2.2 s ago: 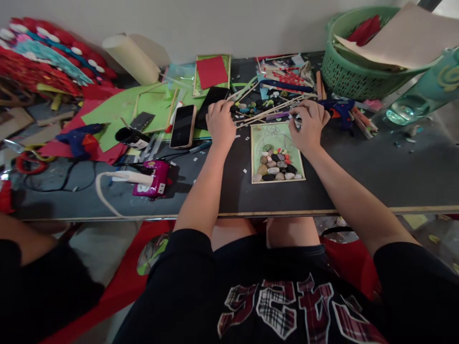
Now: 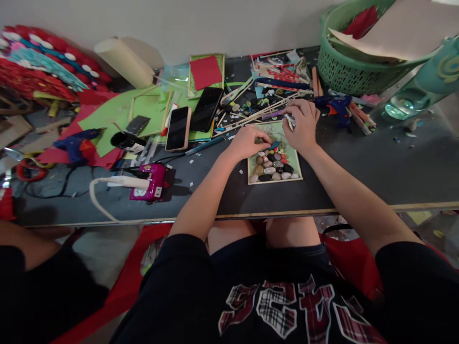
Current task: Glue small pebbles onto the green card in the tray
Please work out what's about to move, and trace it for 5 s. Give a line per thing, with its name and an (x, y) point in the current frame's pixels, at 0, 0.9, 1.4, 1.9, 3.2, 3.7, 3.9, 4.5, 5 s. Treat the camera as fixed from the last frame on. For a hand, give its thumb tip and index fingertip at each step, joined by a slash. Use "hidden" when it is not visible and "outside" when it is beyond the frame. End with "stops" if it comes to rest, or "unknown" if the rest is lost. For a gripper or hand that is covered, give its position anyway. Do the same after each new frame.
blue-gray pebble: (275, 145) (273, 145) (272, 145) (272, 145) (270, 144) (255, 136) (248, 133) (251, 134) hidden
left hand: (269, 146)/(271, 146) (267, 140)/(276, 134) (267, 143)/(276, 143) (266, 142)/(275, 136) (265, 141)/(275, 143) (254, 125)/(258, 125) (254, 133)/(260, 131) (251, 138)/(255, 128) (246, 124)/(250, 123)

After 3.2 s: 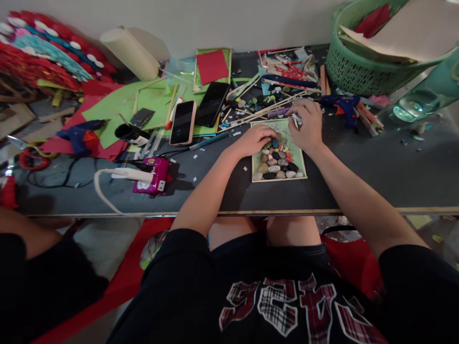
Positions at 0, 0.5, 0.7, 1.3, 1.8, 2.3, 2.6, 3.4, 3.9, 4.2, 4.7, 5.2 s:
blue-gray pebble: (275, 142) (260, 134) (253, 130) (256, 131) hidden hidden hidden hidden hidden hidden hidden hidden
left hand: (270, 139)/(279, 141) (259, 122)/(264, 123) (259, 130)/(265, 129) (255, 135)/(260, 126) (252, 121)/(255, 120) (248, 118)/(248, 117) (236, 107)/(243, 107) (253, 100)/(252, 92) (274, 145)/(274, 147) (275, 146)/(280, 144) stops

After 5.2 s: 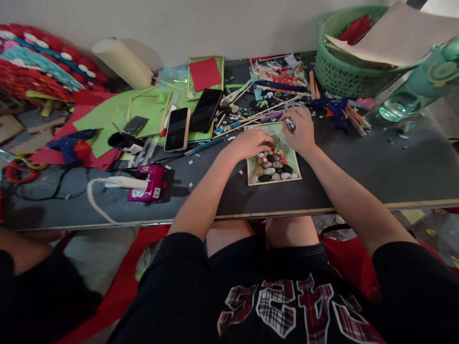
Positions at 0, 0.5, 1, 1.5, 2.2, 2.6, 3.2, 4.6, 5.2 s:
small olive-brown pebble: (274, 148) (273, 147) (275, 150) (275, 150) (275, 150) (275, 150) (274, 148) (269, 131) (268, 129)
left hand: (270, 149)/(273, 147) (270, 148)/(272, 146) (270, 140)/(261, 142) (262, 121)/(253, 129) (257, 125)/(252, 129) (251, 118)/(242, 126) (253, 118)/(246, 129) (271, 135)/(273, 132) (267, 129)/(269, 128)
right hand: (285, 125)/(280, 121) (281, 126)/(277, 124) (279, 124)/(278, 120) (276, 146)/(271, 124) (273, 142)/(264, 130) (271, 142)/(266, 128) (273, 143)/(266, 127) (271, 132)/(269, 121) (268, 132)/(270, 132)

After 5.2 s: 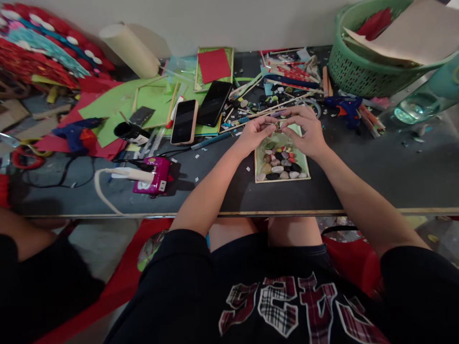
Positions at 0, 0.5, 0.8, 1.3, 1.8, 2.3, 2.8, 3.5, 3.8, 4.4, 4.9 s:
small olive-brown pebble: (278, 126) (277, 126) (277, 126) (279, 127) (276, 125) (276, 124) (277, 125) (279, 125) (279, 127) (278, 125) (277, 136)
left hand: (278, 126)/(279, 124) (278, 126)/(278, 124) (280, 127)/(277, 125) (282, 131)/(281, 128) (277, 124)/(279, 125) (276, 122)/(277, 120) (278, 122)/(279, 124) (280, 127)/(281, 126) (281, 129)/(281, 127) (281, 129)/(279, 123) (279, 143)/(278, 135)
right hand: (279, 129)/(280, 129) (278, 131)/(282, 111) (278, 131)/(278, 114) (279, 134)/(276, 116) (282, 134)/(279, 118) (302, 112)/(302, 98) (281, 128)/(280, 129) (281, 126)/(280, 130) (280, 127)/(281, 130) (281, 127)/(287, 110) (277, 135)/(280, 117)

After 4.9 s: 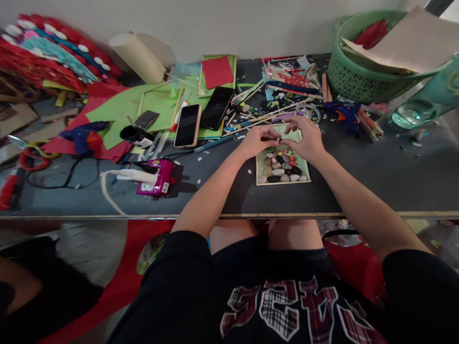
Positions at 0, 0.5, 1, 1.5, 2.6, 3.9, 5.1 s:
small olive-brown pebble: (278, 140) (278, 132) stops
left hand: (280, 146)/(279, 139) (282, 139)/(276, 130) (284, 141)/(275, 133) (281, 140)/(274, 132) (281, 140)/(276, 131) (281, 133)/(280, 130) (281, 132)/(279, 132)

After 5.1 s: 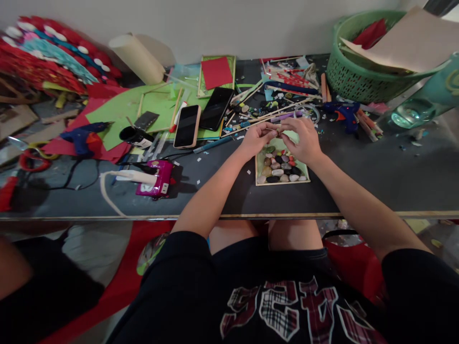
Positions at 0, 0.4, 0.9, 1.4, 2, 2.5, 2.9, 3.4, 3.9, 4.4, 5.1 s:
small olive-brown pebble: (278, 132) (279, 131) (278, 130) (272, 126) (279, 144) (281, 149) (281, 146) (281, 146) (281, 147) stops
left hand: (281, 132)/(278, 132) (280, 132)/(279, 132) (280, 130)/(280, 128) (274, 122)/(276, 124) (282, 148)/(277, 142) (281, 153)/(278, 145) (280, 147)/(281, 145) (280, 150)/(281, 147) (279, 149)/(281, 149) (285, 147)/(277, 153) (269, 148)/(281, 150)
right hand: (281, 136)/(278, 122) (283, 137)/(279, 123) (301, 120)/(302, 102) (285, 137)/(281, 103) (288, 121)/(297, 97) (292, 116)/(290, 106) (293, 115)/(290, 107) (294, 113)/(288, 108) (296, 113)/(288, 108) stops

